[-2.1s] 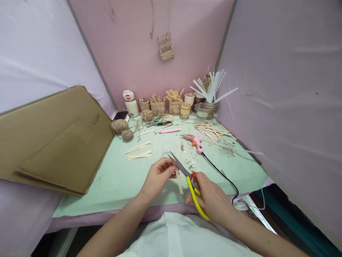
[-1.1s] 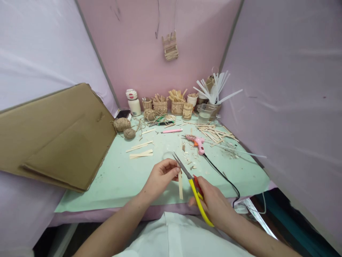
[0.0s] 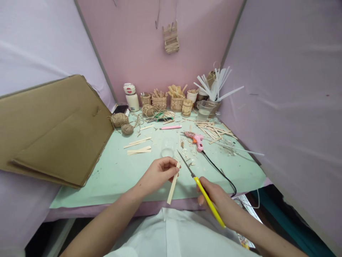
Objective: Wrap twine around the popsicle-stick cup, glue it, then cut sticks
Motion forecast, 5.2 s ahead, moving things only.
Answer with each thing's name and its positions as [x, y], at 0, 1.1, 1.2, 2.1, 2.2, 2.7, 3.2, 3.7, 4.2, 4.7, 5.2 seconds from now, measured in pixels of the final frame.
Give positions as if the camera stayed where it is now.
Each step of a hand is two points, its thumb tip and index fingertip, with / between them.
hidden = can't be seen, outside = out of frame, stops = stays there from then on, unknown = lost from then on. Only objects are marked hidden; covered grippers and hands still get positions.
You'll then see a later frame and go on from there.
flat wooden popsicle stick: [174, 183] [170, 183] [170, 183] [168, 178] [168, 178] [172, 170] [160, 158] [136, 143] [146, 149] stops
left hand: [182, 168]/[181, 169] [179, 171]/[179, 173] [179, 171]/[179, 173] [176, 171]/[179, 173] [177, 171]/[179, 173] [176, 170]/[177, 170] [165, 155]/[164, 157] [141, 144]/[142, 142] [147, 149]/[150, 148] [146, 149]/[149, 146] [142, 153]/[145, 148]
right hand: [198, 197]/[204, 196] [200, 196]/[202, 192] [199, 195]/[202, 194] [202, 198]/[201, 192] [201, 198]/[201, 192] [202, 193]/[209, 193] [199, 190]/[206, 190] stops

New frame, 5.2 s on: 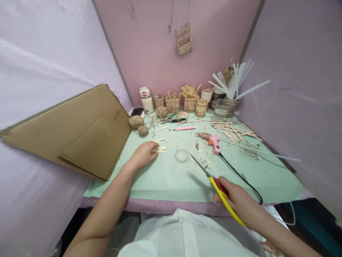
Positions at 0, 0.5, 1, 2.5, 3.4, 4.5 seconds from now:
flat wooden popsicle stick: [160, 149] [160, 149] [160, 149] [150, 153] stops
flat wooden popsicle stick: [160, 140] [160, 140] [160, 140] [149, 136] [138, 132] [139, 139]
left hand: [157, 153]/[160, 148] [156, 150]/[159, 148] [155, 150]/[159, 146] [153, 142]/[153, 142] [146, 130]/[144, 128] [147, 133]/[146, 129]

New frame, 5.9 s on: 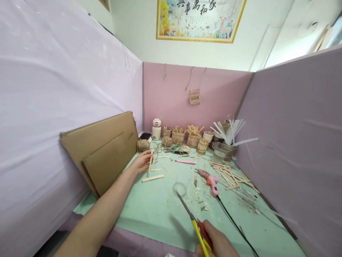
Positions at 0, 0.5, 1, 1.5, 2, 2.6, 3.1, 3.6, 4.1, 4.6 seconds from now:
yellow and red scissors: [197, 225] [184, 204] [186, 206] [186, 208] [189, 212] [195, 218] [197, 214] [187, 208] [196, 206] [193, 207]
flat wooden popsicle stick: [151, 161] [162, 189] [169, 200] [171, 202] [170, 206] [171, 212] [166, 220] [176, 208] [183, 203] [179, 208]
left hand: [154, 155]/[153, 153] [164, 180]/[164, 176] [172, 189]/[171, 187] [174, 192]/[173, 189] [176, 196]/[173, 193] [178, 202]/[176, 199] [172, 187]/[180, 191] [166, 176]/[177, 177] [174, 186]/[181, 188] [181, 196]/[179, 197]
right hand: [202, 249]/[207, 242] [184, 222]/[187, 215] [187, 224]/[188, 214] [188, 225]/[190, 219] [190, 228]/[194, 226] [199, 234]/[202, 235] [200, 231]/[203, 230] [179, 222]/[186, 217] [183, 217]/[188, 213] [185, 221]/[191, 219]

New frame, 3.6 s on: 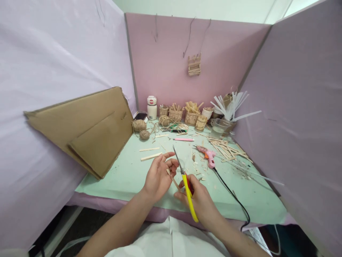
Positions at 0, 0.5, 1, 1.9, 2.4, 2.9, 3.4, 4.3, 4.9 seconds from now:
yellow and red scissors: [185, 180] [194, 178] [192, 179] [189, 184] [189, 184] [190, 185] [194, 187] [194, 188] [196, 188]
flat wooden popsicle stick: [174, 181] [181, 176] [177, 182] [177, 184] [180, 186] [179, 188] [174, 186] [171, 187] [168, 186]
left hand: [164, 154]/[174, 154] [172, 163]/[179, 164] [179, 171]/[177, 172] [179, 169]/[177, 169] [181, 170]/[179, 169] [182, 171]/[178, 171] [180, 172]/[179, 171] [179, 175]/[178, 174] [179, 175]/[180, 173]
right hand: [178, 193]/[184, 188] [181, 188]/[187, 184] [183, 192]/[189, 190] [186, 202]/[192, 194] [185, 200]/[192, 196] [187, 200]/[192, 196] [192, 200]/[199, 200] [193, 206]/[199, 198] [198, 204]/[203, 197]

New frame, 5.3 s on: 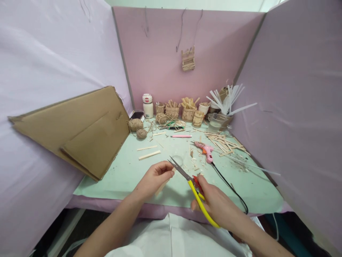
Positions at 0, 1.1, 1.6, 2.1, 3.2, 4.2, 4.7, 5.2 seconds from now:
yellow and red scissors: [192, 185] [194, 185] [192, 185] [192, 184] [194, 186] [195, 179] [188, 181] [188, 181]
flat wooden popsicle stick: [163, 183] [164, 183] [171, 184] [172, 183] [166, 177] [169, 177] [175, 180] [176, 181]
left hand: [176, 173]/[175, 173] [176, 172]/[176, 172] [175, 170]/[175, 172] [176, 170]/[177, 171] [175, 174]/[176, 175] [174, 165]/[174, 164] [176, 164]/[173, 164] [176, 166]/[175, 164]
right hand: [195, 203]/[200, 192] [195, 201]/[201, 192] [192, 200]/[198, 190] [194, 195]/[198, 192] [193, 204]/[200, 192] [194, 191]/[199, 187] [188, 193]/[192, 186] [187, 193]/[190, 184]

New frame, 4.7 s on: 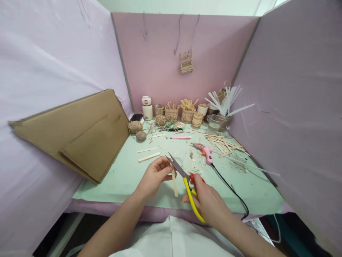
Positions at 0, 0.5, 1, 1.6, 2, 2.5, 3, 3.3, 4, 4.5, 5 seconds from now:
yellow and red scissors: [188, 183] [188, 183] [188, 182] [193, 178] [190, 182] [190, 183] [190, 184] [190, 185] [194, 186] [194, 188] [193, 190]
flat wooden popsicle stick: [175, 182] [176, 183] [176, 184] [173, 179] [169, 181] [166, 181] [165, 182] [164, 182] [169, 170] stops
left hand: [175, 166]/[173, 166] [175, 168]/[174, 166] [176, 169]/[175, 167] [175, 167]/[174, 166] [174, 168]/[173, 169] [174, 170]/[174, 171] [173, 171]/[175, 171] [174, 172]/[174, 173] [174, 174]/[176, 175] [172, 176]/[177, 176] [172, 177]/[177, 178]
right hand: [188, 194]/[191, 188] [187, 194]/[189, 186] [188, 194]/[190, 186] [190, 189]/[197, 189] [189, 193]/[195, 186] [188, 194]/[194, 187] [188, 195]/[194, 189] [192, 195]/[195, 190] [194, 199]/[200, 191] [195, 202]/[200, 193] [195, 203]/[200, 194]

